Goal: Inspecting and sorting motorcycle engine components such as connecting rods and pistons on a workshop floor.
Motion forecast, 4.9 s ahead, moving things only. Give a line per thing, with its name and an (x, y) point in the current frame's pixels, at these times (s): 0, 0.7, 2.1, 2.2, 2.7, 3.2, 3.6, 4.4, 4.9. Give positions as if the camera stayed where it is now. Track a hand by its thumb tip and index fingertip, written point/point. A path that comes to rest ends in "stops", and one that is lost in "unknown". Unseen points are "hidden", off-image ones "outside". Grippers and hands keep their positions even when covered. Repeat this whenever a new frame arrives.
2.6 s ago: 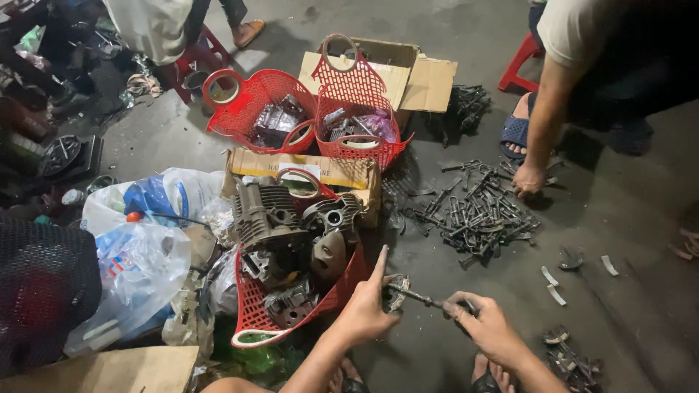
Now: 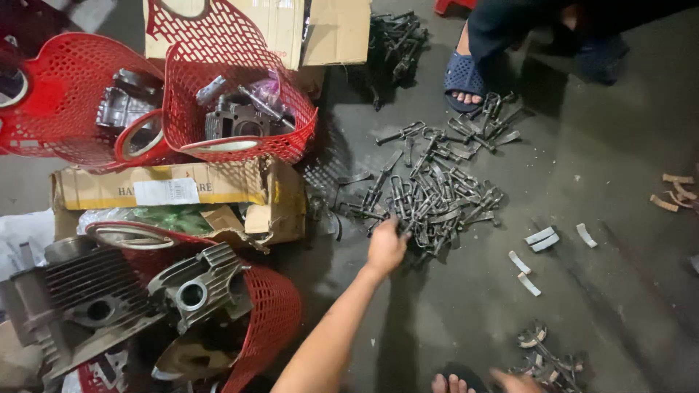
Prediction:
dark metal screw clamp: hidden (414, 297) (431, 297) (431, 293) (379, 296) (374, 296) (381, 295) stops
dark metal screw clamp: hidden (447, 292) (453, 307) (463, 307) stops
curved clutch shoe: (545, 243) (545, 243) (545, 243) (545, 243) (545, 243) (545, 243) (480, 289) (406, 298) (409, 299)
left hand: (406, 232)/(397, 221) (411, 306)/(412, 299) (425, 296)/(442, 279) (414, 299)/(427, 285) (379, 298)/(378, 293) (374, 296)/(374, 294) (375, 294)/(378, 294) (388, 297)/(384, 293) (387, 295)/(382, 291)
right hand: (486, 385)/(484, 361) (430, 305)/(426, 269) (445, 289)/(438, 293) (455, 289)/(454, 291) (564, 246)/(566, 227) (572, 254)/(564, 235) (505, 316)/(501, 290) (427, 316)/(422, 300) (489, 293)/(501, 285)

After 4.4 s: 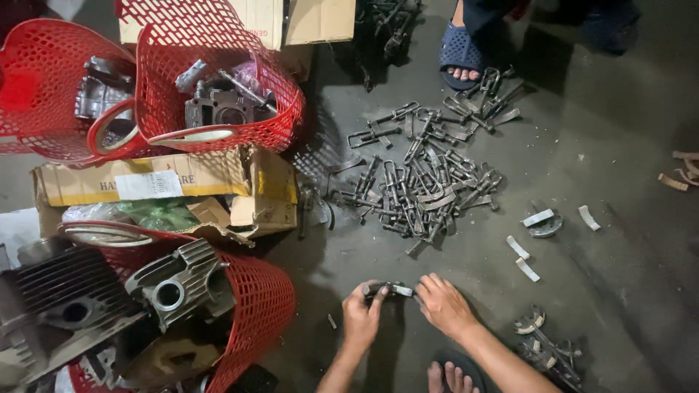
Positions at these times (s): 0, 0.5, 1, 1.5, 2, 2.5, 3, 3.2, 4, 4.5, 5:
dark metal screw clamp: (377, 289) (379, 287) (380, 287) (379, 288) (378, 290) (381, 289) (379, 288) (379, 286) (381, 278) (383, 273) (383, 269)
pale curved lining strip: (528, 270) (528, 270) (525, 270) (408, 298) (402, 289) (400, 288) (401, 289) (400, 287) hidden hidden hidden
metal loop clamp with long bolt: hidden hidden hidden hidden hidden (473, 197) (464, 201) (457, 259) (424, 289) (417, 284) (417, 282)
left hand: (383, 289)/(379, 285) (382, 287)/(377, 283) (384, 286)/(380, 283) (384, 286)/(380, 284) (386, 290)/(379, 283) (386, 291)/(381, 285) (385, 289)/(379, 283) (385, 286)/(380, 281) (386, 278)/(382, 276) (386, 275)/(384, 266) (394, 268)/(387, 261)
right hand: (424, 307)/(418, 291) (488, 283)/(500, 275) (527, 284)/(544, 282) (423, 302)/(419, 310) (416, 294)/(413, 301) (419, 277)/(423, 293) (451, 204)/(456, 204) (449, 255)/(450, 253) (424, 298)/(421, 276) (415, 288)/(412, 274) (414, 289)/(414, 276)

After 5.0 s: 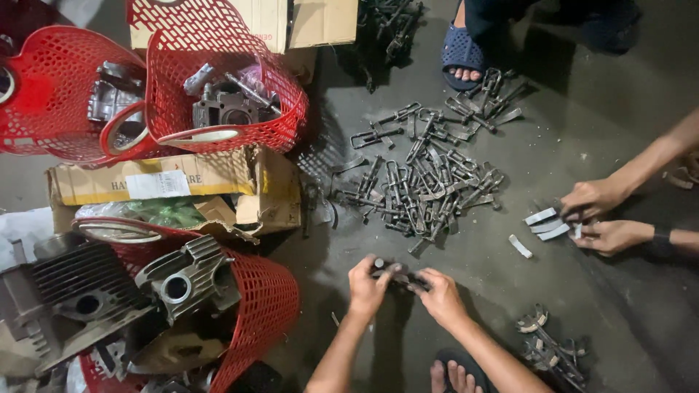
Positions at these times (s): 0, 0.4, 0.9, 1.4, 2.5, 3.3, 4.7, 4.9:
dark metal screw clamp: (383, 269) (387, 271) (389, 274) (389, 279) (390, 319) outside outside outside
curved clutch shoe: (401, 277) (402, 280) (402, 281) hidden (400, 321) hidden outside outside
metal loop clamp with long bolt: (417, 282) (417, 286) (412, 286) (406, 282) (423, 346) outside outside outside
left hand: (394, 268)/(387, 260) (394, 273)/(393, 261) (384, 289)/(387, 251) (401, 285)/(366, 260) (396, 324)/(387, 296) outside outside outside
right hand: (414, 288)/(414, 276) (411, 291)/(410, 276) (404, 292)/(408, 274) (399, 285)/(398, 269) (411, 323)/(424, 309) outside outside outside

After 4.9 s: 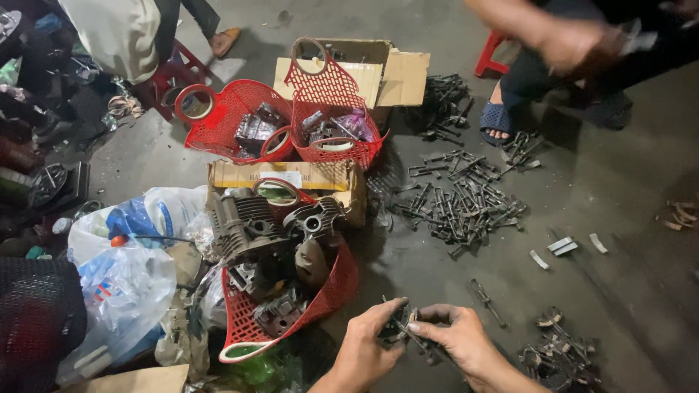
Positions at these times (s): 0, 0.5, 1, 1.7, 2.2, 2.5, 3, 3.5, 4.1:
dark metal screw clamp: (393, 324) (387, 320) (384, 309) (372, 302) (369, 300) (371, 301) (372, 297) (376, 299) (385, 313)
curved clutch shoe: (410, 318) (403, 314) (397, 305) (386, 297) (383, 293) (385, 295) (385, 291) (389, 294) (401, 310)
pale curved lining strip: (413, 316) (406, 313) (400, 303) (390, 295) (387, 291) (388, 293) (390, 289) (393, 292) (405, 309)
metal loop clamp with long bolt: (424, 344) (416, 334) (415, 323) (409, 319) (409, 311) (411, 312) (410, 305) (413, 311) (417, 324)
left hand: (400, 340)/(401, 300) (396, 337)/(396, 291) (391, 327)/(389, 281) (385, 322)/(383, 277) (383, 314)/(379, 274) (385, 317)/(382, 274) (384, 312)/(382, 271) (386, 315)/(386, 276) (398, 329)/(401, 292)
right hand: (415, 325)/(413, 320) (411, 336)/(412, 319) (429, 336)/(433, 326) (428, 332)/(431, 322) (428, 324)/(431, 309) (432, 312)/(426, 316) (430, 314)/(425, 317) (430, 316)/(433, 308) (432, 307)/(429, 303)

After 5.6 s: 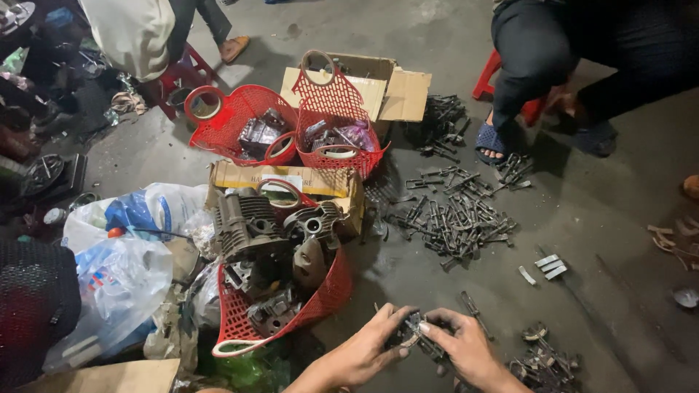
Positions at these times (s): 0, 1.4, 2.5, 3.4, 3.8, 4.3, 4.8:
dark metal screw clamp: (401, 331) (386, 318) (399, 329) (400, 328) (394, 327) (388, 321) (375, 306)
curved clutch shoe: (413, 329) (398, 314) (413, 323) (413, 321) (410, 319) (403, 316) (388, 301)
pale curved lining strip: hidden (402, 312) (416, 320) (417, 318) (413, 316) (407, 314) (393, 300)
metal loop clamp with long bolt: (428, 344) (410, 329) (426, 346) (429, 345) (425, 344) (416, 335) (409, 320)
left hand: (407, 353)/(416, 308) (391, 335)/(394, 295) (406, 349)/(409, 308) (410, 348)/(410, 306) (406, 343)/(406, 301) (398, 339)/(397, 295) (386, 322)/(387, 281)
right hand: (425, 325)/(420, 324) (420, 335)/(421, 317) (417, 324)/(416, 325) (419, 324)/(418, 321) (417, 322)/(414, 321) (415, 349)/(414, 320) (431, 329)/(434, 326)

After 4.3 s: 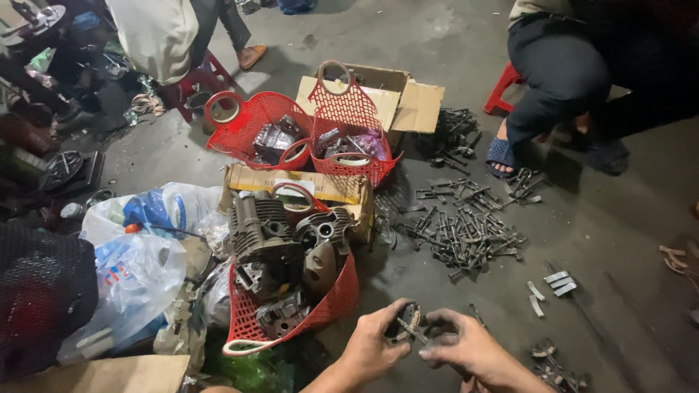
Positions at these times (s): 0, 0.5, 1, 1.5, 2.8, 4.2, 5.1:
dark metal screw clamp: (396, 324) (385, 309) (392, 314) (402, 330) (405, 340) (394, 331) (384, 322)
curved clutch shoe: (412, 320) (398, 305) (405, 311) (417, 327) (423, 335) (422, 325) (403, 313)
pale curved lining strip: (416, 319) (402, 303) (409, 309) (421, 326) (429, 334) (428, 324) (408, 310)
metal loop clamp with long bolt: (424, 340) (417, 325) (423, 333) (438, 352) (438, 364) (437, 342) (425, 326)
left hand: (407, 343)/(406, 300) (395, 326)/(397, 284) (400, 333)/(405, 292) (423, 353)/(424, 306) (412, 360)/(422, 317) (405, 341)/(406, 327) (396, 326)/(385, 270)
right hand: (423, 354)/(422, 325) (437, 336)/(441, 333) (429, 348)/(439, 338) (449, 368)/(454, 356) outside/(445, 384) (439, 367)/(447, 365) (452, 354)/(444, 323)

